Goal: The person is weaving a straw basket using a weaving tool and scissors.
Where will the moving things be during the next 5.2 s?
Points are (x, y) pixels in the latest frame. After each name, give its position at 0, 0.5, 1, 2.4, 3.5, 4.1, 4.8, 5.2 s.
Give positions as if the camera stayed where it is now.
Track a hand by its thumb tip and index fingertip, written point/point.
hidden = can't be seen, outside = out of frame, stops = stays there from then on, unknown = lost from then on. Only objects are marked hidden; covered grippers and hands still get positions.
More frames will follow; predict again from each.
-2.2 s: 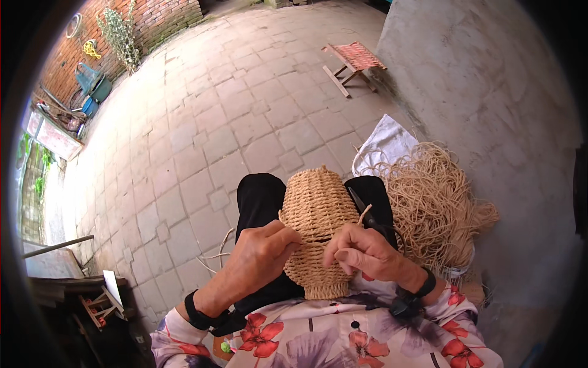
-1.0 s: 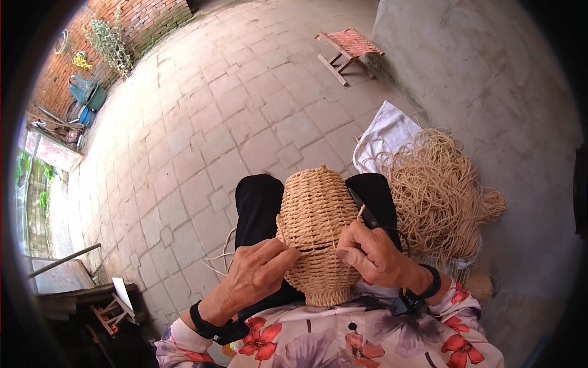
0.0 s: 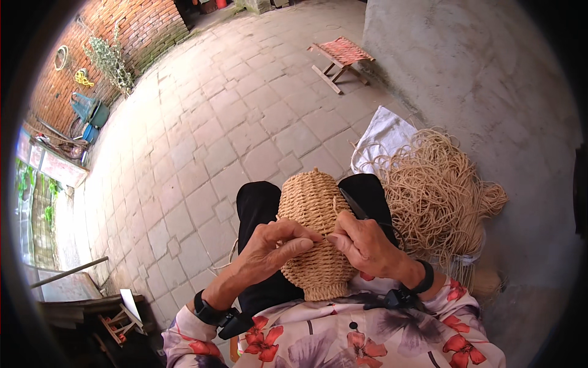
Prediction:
left hand: (311, 242)/(315, 241) (311, 243)/(306, 239) (312, 245)/(310, 234) (305, 246)/(308, 239) (296, 244)/(301, 238) (297, 245)/(302, 237) (297, 243)/(302, 239) (297, 246)/(296, 244)
right hand: (331, 238)/(344, 233) (321, 245)/(330, 237) (314, 229)/(311, 211) (317, 245)/(323, 239) (315, 244)/(317, 238) (317, 243)/(315, 237) (321, 234)/(318, 231) (321, 240)/(328, 233)

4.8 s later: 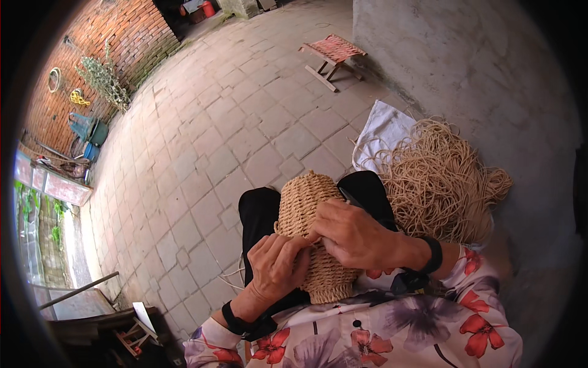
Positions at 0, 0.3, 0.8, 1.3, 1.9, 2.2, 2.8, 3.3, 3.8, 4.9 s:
dark metal scissors: (349, 198) (349, 198) (349, 198) (349, 198) (349, 198) (349, 198) (379, 224) (379, 254) (337, 251) (326, 247)
left hand: (300, 248)/(305, 244) (300, 250)/(299, 248) (294, 265)/(287, 264) (308, 266)/(309, 275) (315, 272)/(308, 274) (296, 251)/(290, 241) (288, 231)/(290, 222) (313, 234)/(310, 231) (313, 235)/(305, 231) (287, 241)/(284, 238)
right hand: (323, 237)/(320, 234) (324, 244)/(329, 236) (340, 235)/(346, 230) (308, 240)/(319, 245) (311, 237)/(319, 229) (371, 204)/(374, 204) (387, 245)/(389, 219) (379, 273)/(384, 244) (353, 269)/(353, 244) (355, 263)/(346, 239)

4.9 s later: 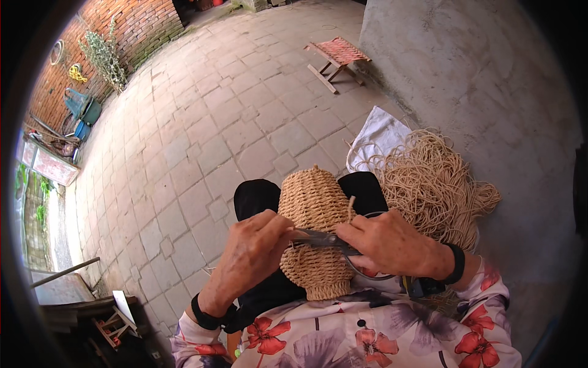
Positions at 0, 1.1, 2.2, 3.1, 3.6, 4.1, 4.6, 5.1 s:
woven straw basket: (318, 232) (315, 231) (317, 229) (320, 230) (321, 231) (324, 231) (330, 229) (323, 228)
dark metal scissors: (334, 240) (327, 243) (372, 241) (369, 244) (372, 244) (392, 231) (395, 242) (384, 256)
left hand: (289, 233)/(288, 229) (294, 249)/(281, 249) (302, 248)/(301, 242) (298, 256)/(309, 245) (300, 254)/(311, 241) (297, 252)/(310, 245) (294, 234)/(296, 228) (305, 252)/(306, 237)
right hand: (354, 260)/(348, 235) (346, 254)/(339, 236) (391, 257)/(369, 233) (391, 260)/(371, 237) (391, 259)/(376, 235) (393, 254)/(387, 224) (397, 264)/(391, 234) (392, 270)/(380, 245)

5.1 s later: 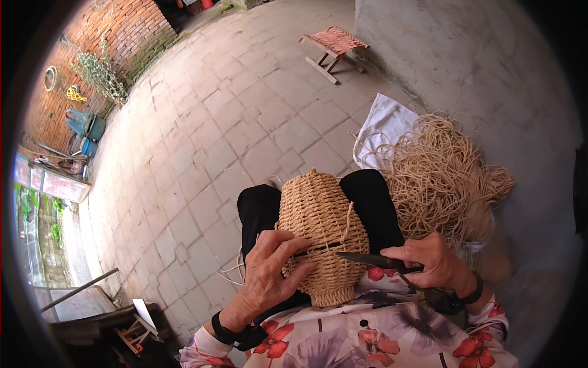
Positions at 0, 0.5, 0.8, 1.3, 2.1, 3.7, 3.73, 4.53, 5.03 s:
dark metal scissors: (388, 262) (379, 285) (365, 293) (372, 290) (383, 284) stops
long straw weaving cord: (348, 222) (348, 222) (348, 222) (352, 231) (357, 244) (295, 236) (295, 236) (357, 189) (335, 215)
left hand: (307, 261)/(305, 246) (321, 278)/(299, 226) (336, 276)/(331, 239) (323, 287)/(298, 230) (247, 243)/(252, 240) (307, 249)/(310, 241) (311, 250)/(313, 240) (292, 252)/(289, 250) (294, 255)/(293, 246)
right hand: (398, 274)/(384, 251) (399, 289)/(378, 273) (388, 295)/(365, 285) (343, 274)/(334, 239) (368, 250)/(371, 245) (301, 231)/(305, 241) (299, 229)/(301, 243) (314, 233)/(309, 229) (394, 161)/(386, 169)

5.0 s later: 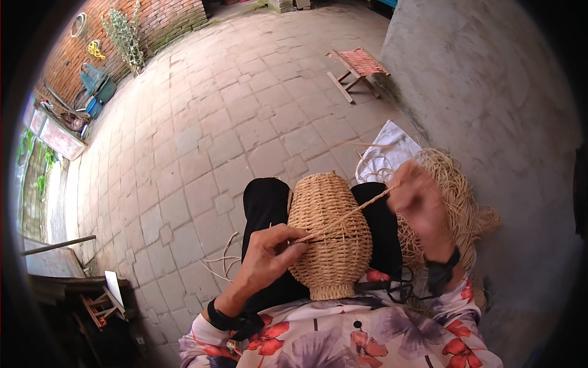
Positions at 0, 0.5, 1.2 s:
woven straw basket: (329, 235) (335, 235) (342, 244)
dark metal scissors: (386, 285) (387, 285) (400, 280)
long straw weaving cord: (358, 208) (385, 213) (390, 222)
left hand: (302, 247)/(303, 237) (352, 226)/(348, 219) (432, 215)/(417, 213)
right hand: (411, 172)/(403, 178) (390, 298)/(386, 279) (392, 292)/(394, 273)

